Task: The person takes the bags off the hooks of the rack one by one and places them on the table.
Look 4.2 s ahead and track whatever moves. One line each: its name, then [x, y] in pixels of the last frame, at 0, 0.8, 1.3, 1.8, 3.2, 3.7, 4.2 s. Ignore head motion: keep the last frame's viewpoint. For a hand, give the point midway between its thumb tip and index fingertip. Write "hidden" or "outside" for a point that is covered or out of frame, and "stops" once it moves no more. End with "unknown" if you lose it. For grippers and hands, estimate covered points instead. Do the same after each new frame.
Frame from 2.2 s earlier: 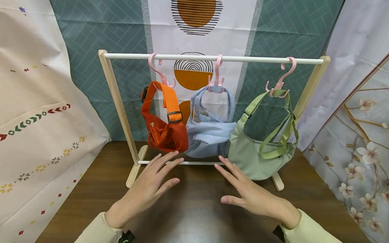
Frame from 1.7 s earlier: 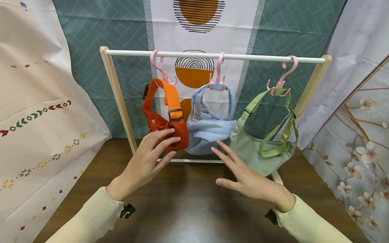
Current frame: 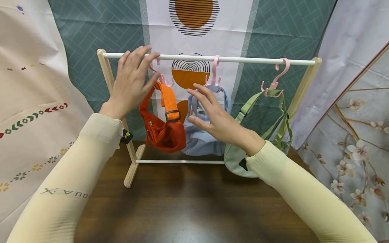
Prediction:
orange waist bag: [165, 132] [165, 132] [169, 133] [170, 135] [179, 141] stops
left hand: [157, 64] [160, 63] [164, 61] [166, 62] [161, 59] [146, 91] [149, 124]
right hand: [187, 105] [171, 94] [167, 90] [170, 87] [163, 80] [166, 80] [171, 79]

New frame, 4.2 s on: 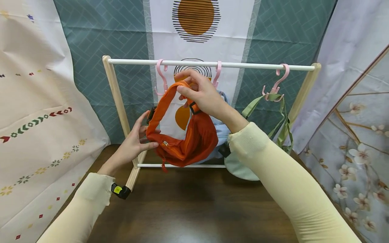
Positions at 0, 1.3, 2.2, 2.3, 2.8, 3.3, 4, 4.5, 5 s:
orange waist bag: [184, 145] [172, 138] [166, 136] [164, 137] [159, 144] [147, 151] [138, 160] [134, 163] [131, 172]
left hand: [152, 128] [127, 100] [116, 104] [115, 106] [109, 117] [102, 126] [96, 138] [95, 141] [97, 149]
right hand: [174, 83] [196, 121] [205, 125] [205, 126] [205, 132] [194, 142] [183, 152] [175, 158] [170, 165]

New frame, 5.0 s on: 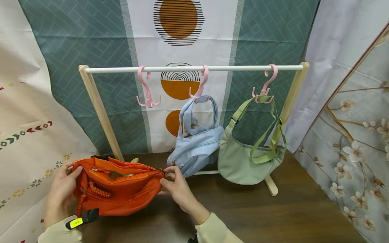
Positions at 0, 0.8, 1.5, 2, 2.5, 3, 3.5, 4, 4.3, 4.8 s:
orange waist bag: [117, 187] [114, 194] [115, 196] [118, 196] [117, 196] [109, 199] stops
left hand: [80, 163] [78, 172] [80, 176] [83, 177] [79, 171] [77, 154] [102, 143] [133, 144] [148, 146] [165, 150]
right hand: [159, 176] [158, 184] [156, 187] [157, 190] [150, 191] [156, 185] [180, 164] [199, 150] [215, 142] [218, 141]

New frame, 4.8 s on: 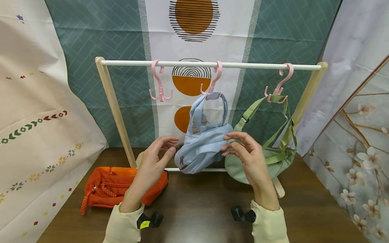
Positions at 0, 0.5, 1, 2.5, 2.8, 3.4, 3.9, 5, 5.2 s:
light blue handbag: [203, 144] [203, 144] [203, 144] [203, 144] [203, 144] [203, 144] [197, 147] [192, 147] [191, 148]
left hand: [175, 145] [183, 142] [188, 127] [202, 99] [203, 99] [198, 99] [196, 92] [188, 84] [185, 84]
right hand: [228, 139] [234, 137] [237, 112] [211, 68] stops

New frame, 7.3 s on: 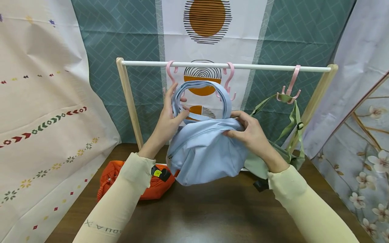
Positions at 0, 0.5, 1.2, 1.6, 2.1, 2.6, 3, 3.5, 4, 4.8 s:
light blue handbag: [208, 148] [215, 146] [220, 151] [219, 153] [218, 163] [217, 169] [217, 173] [216, 178] [215, 182] [215, 183]
left hand: [181, 96] [184, 114] [193, 127] [193, 130] [194, 139] [196, 146] [196, 149] [196, 154] [195, 157] [195, 162]
right hand: [224, 124] [232, 120] [233, 126] [235, 131] [236, 141] [236, 149] [232, 153] [228, 157] [227, 160] [226, 166]

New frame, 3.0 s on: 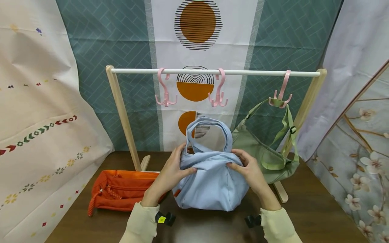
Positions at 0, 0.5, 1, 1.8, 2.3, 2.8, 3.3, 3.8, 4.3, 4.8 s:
light blue handbag: [211, 180] [211, 185] stops
left hand: [190, 156] [190, 160] [189, 163] [189, 168] [196, 177] [197, 178] [197, 174] [198, 166] [201, 166] [203, 166]
right hand: [227, 158] [223, 162] [222, 165] [221, 171] [221, 188] [222, 194] [220, 186] [220, 174] [234, 161] [251, 152]

